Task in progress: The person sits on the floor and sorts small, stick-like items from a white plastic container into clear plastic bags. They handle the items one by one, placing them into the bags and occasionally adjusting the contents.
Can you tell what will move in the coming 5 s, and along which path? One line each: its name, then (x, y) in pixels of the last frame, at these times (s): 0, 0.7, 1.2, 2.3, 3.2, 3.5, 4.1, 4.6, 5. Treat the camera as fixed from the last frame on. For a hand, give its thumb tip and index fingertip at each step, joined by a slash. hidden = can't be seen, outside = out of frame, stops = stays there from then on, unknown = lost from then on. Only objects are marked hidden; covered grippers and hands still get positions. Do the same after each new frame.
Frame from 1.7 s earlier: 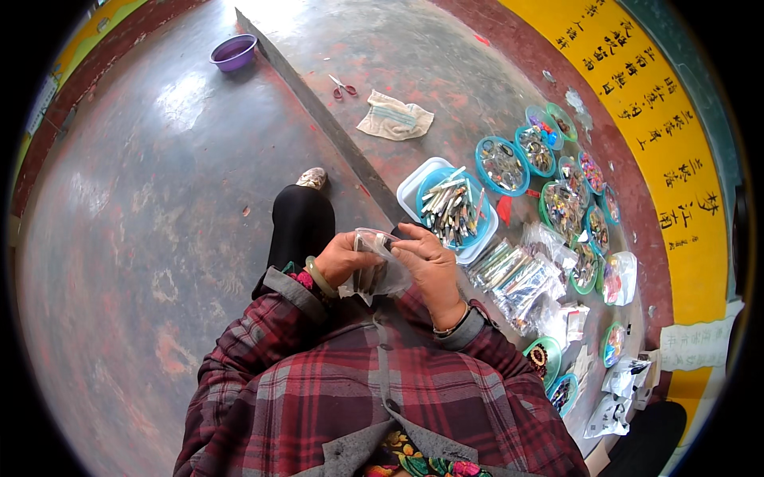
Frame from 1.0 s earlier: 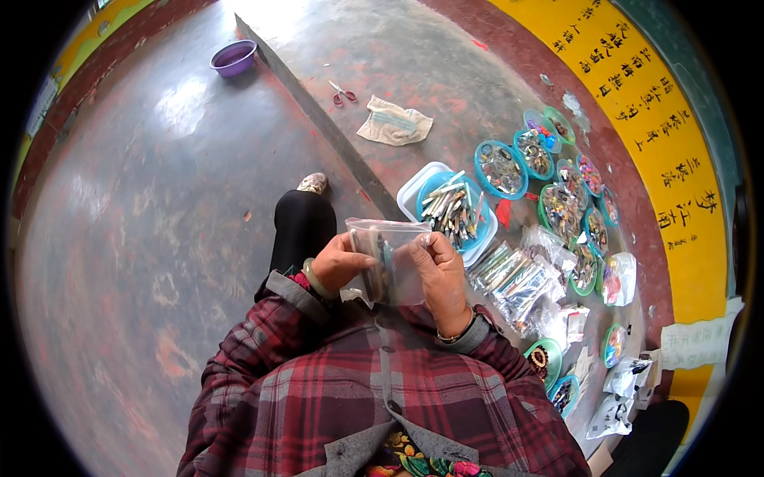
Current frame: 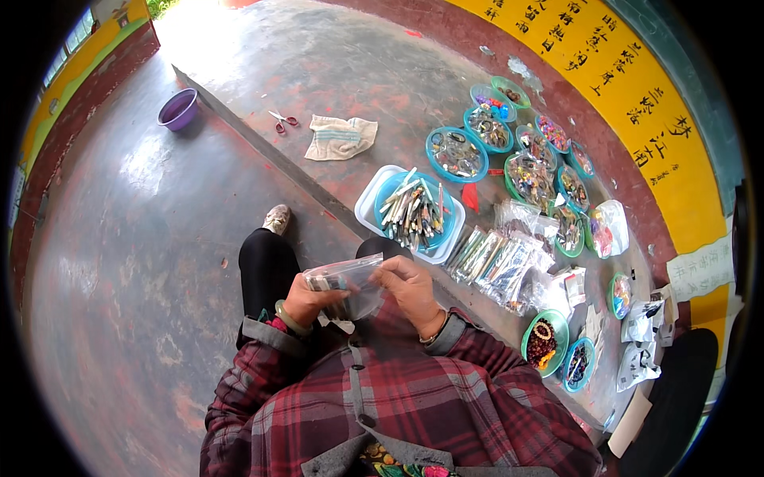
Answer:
clear zip bag of pens: (346, 287) (340, 281) (340, 282) (342, 283) (359, 293) (358, 291) (351, 293) (341, 288) (326, 278)
white pen with dark tip: hidden hidden (461, 227) (408, 316) (393, 259) (387, 253) hidden hidden hidden
left hand: (343, 295)/(349, 279) (340, 284)/(344, 271) (340, 287)/(342, 274) (343, 283)/(346, 259) (356, 299)/(358, 281) (354, 298)/(360, 276) (352, 296)/(357, 275) (340, 284)/(346, 264) (315, 270)/(328, 249)
right hand: (378, 271)/(377, 273) (440, 229)/(440, 221) (475, 229)/(475, 227) (413, 322)/(401, 315) (401, 252)/(394, 239) (393, 246)/(388, 233) (365, 279)/(366, 272) (368, 260)/(368, 241) (350, 270)/(356, 267)

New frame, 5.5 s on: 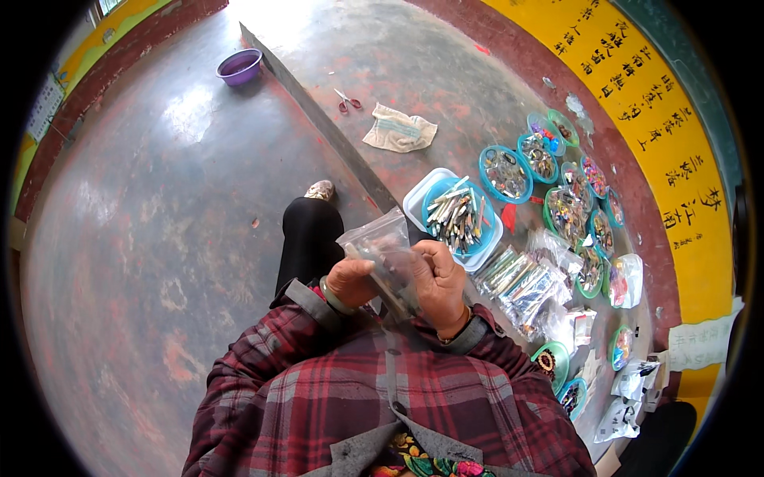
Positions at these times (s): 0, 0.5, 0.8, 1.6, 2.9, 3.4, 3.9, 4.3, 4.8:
clear zip bag of pens: (386, 262) (389, 262) (386, 261) (395, 280) (390, 264) (390, 267) (391, 266) (389, 264) (400, 273)
yellow and white pen: hidden hidden hidden hidden hidden (502, 244) (480, 294) (432, 304) (466, 260)
left hand: (367, 262)/(397, 242) (373, 259)/(392, 243) (376, 262)/(395, 246) (390, 287)/(395, 272) (389, 272)/(394, 257) (389, 274)/(394, 257) (390, 271)/(397, 252) (389, 268)/(395, 248) (394, 280)/(397, 264)
right hand: (410, 256)/(413, 250) (419, 257)/(421, 254) (416, 262)/(417, 257) (422, 287)/(422, 273) (475, 238)/(477, 231) (529, 254)/(526, 250) (507, 258)/(496, 262) (438, 324)/(426, 316) (488, 268)/(489, 256)

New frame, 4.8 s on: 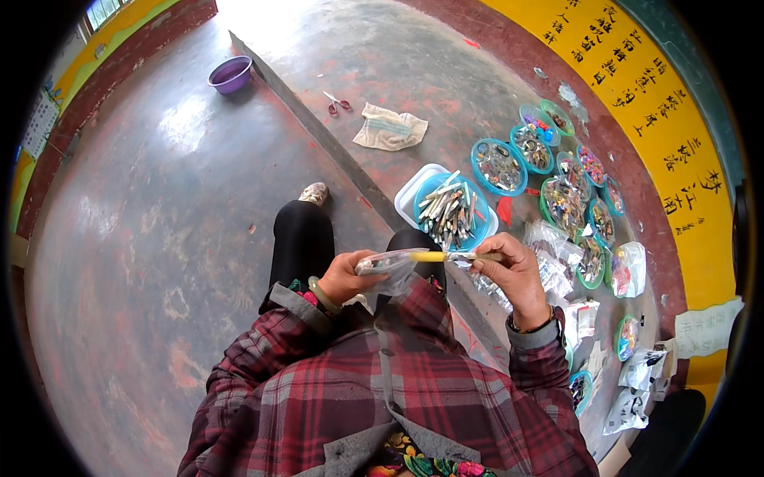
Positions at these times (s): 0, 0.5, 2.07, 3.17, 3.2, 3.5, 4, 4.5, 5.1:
clear zip bag of pens: (390, 272) (391, 281) (367, 256) (367, 252) (367, 252) (371, 254) (371, 254) (371, 256) (390, 267)
yellow and white pen: (454, 256) (431, 258) (378, 277) (376, 271) (375, 270) (378, 274) (379, 274) (379, 275) hidden
black pen with clear cap: hidden hidden hidden hidden hidden hidden (467, 221) (434, 306) (483, 256)
left hand: (384, 279)/(388, 263) (386, 288)/(391, 272) (360, 249)/(373, 233) (364, 253)/(368, 242) (365, 252)/(369, 243) (369, 254)/(373, 246) (371, 255)/(375, 245) (370, 257)/(376, 238) (382, 277)/(385, 260)
right hand: (477, 263)/(477, 251) (452, 248)/(449, 238) (389, 248)/(392, 250) (450, 227)/(452, 220) (454, 225)/(455, 217) (451, 221)/(446, 216) (501, 223)/(499, 219) (440, 304)/(431, 299) (485, 265)/(519, 232)

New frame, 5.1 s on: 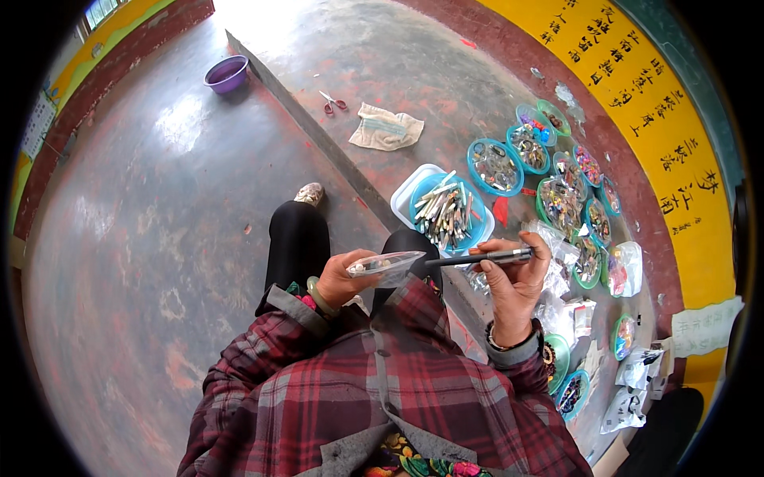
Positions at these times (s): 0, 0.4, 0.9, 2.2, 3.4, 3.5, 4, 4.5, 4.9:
clear zip bag of pens: (386, 268) (388, 276) (385, 276) (356, 250) (354, 252) (354, 252) (358, 254) (362, 257) (367, 261)
black pen with clear cap: (480, 258) (437, 254) (419, 250) hidden hidden hidden hidden hidden hidden
black pen: hidden hidden hidden hidden hidden hidden (449, 245) (449, 275) (482, 248)
left hand: (378, 278)/(381, 261) (381, 284)/(384, 268) (384, 282)/(393, 261) (350, 252)/(365, 224) (352, 259)/(365, 244) (353, 260)/(365, 244) (358, 260)/(369, 248) (362, 262)/(371, 247) (367, 269)/(377, 247)
right hand: (481, 266)/(516, 233) (441, 261)/(461, 227) (417, 248)/(427, 235) (388, 230)/(392, 225) (456, 227)/(460, 230) (457, 235)/(465, 240) (455, 245)/(456, 248) (450, 280)/(448, 275) (473, 251)/(478, 234)

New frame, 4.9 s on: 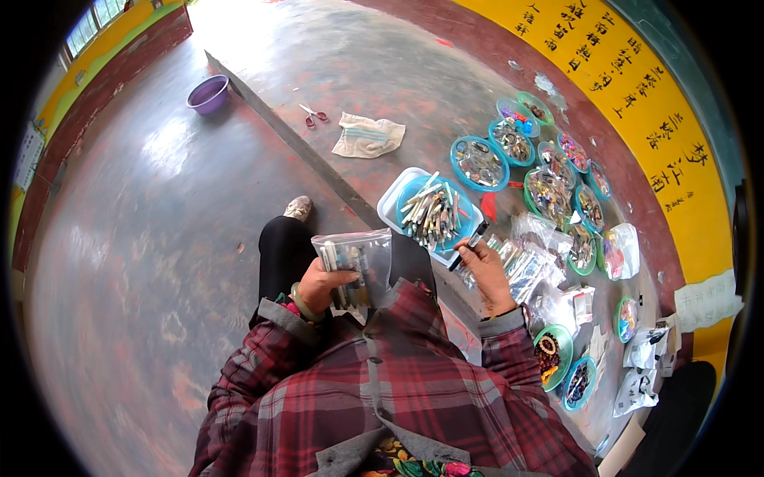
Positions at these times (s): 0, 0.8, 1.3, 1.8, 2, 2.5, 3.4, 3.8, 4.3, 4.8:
clear zip bag of pens: (355, 270) (370, 276) (368, 275) (366, 274) (363, 273) (354, 267) (349, 263) (353, 269) (352, 260) (353, 260)
black pen: (469, 246) (399, 206) (393, 218) (379, 253) (375, 265) (369, 270) (363, 269) (363, 275) hidden hidden
left hand: (355, 277)/(363, 255) (363, 286)/(370, 257) (364, 284)/(372, 253) (363, 280)/(370, 256) (363, 278)/(370, 254) (352, 272)/(362, 248) (344, 275)/(360, 253) (344, 275)/(363, 256) (344, 264)/(358, 247) (346, 264)/(360, 246)
right hand: (460, 249)/(464, 231) (410, 194)/(420, 157) (395, 216)/(395, 181) (386, 232)/(379, 218) (386, 236)/(380, 224) (382, 257)/(384, 259) (371, 277)/(378, 282) (375, 282)/(381, 288) (429, 236)/(441, 243) (440, 252)/(439, 260)

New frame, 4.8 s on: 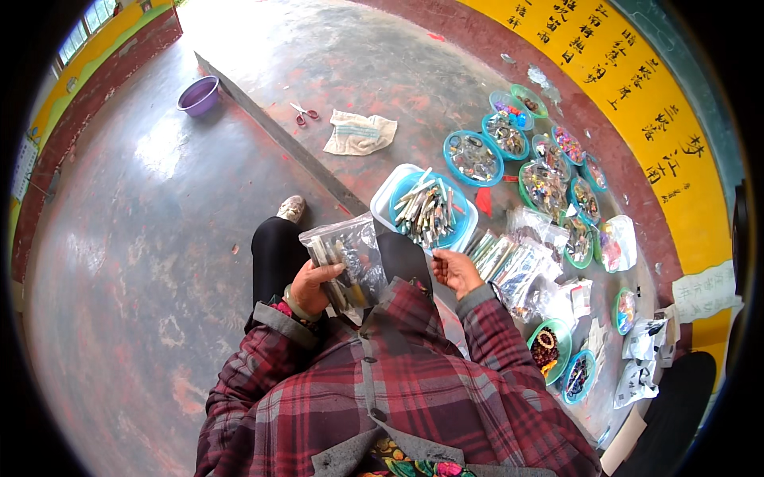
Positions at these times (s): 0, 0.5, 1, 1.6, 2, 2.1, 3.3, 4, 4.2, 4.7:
clear zip bag of pens: (346, 261) (344, 264) (344, 265) (357, 275) (356, 274) (356, 275) (351, 273) (346, 265) (344, 269) (341, 269)
black pen with pink label: (427, 252) (406, 297) (397, 287) (401, 194) (385, 218) (386, 217) (371, 260) (348, 267) (347, 271) (344, 275)
left hand: (339, 266)/(353, 247) (338, 268)/(352, 249) (337, 267)/(352, 248) (352, 282)/(364, 253) (353, 281)/(365, 257) (353, 282)/(364, 254) (346, 275)/(360, 254) (335, 275)/(351, 250) (340, 276)/(351, 250) (339, 276)/(350, 257)
right hand: (435, 249)/(434, 257) (422, 314)/(430, 312) (409, 280)/(409, 269) (409, 186)/(423, 152) (387, 209)/(393, 176) (388, 208)/(396, 175) (370, 238)/(362, 223) (373, 240)/(372, 241) (369, 253)/(370, 254) (464, 223)/(469, 218)

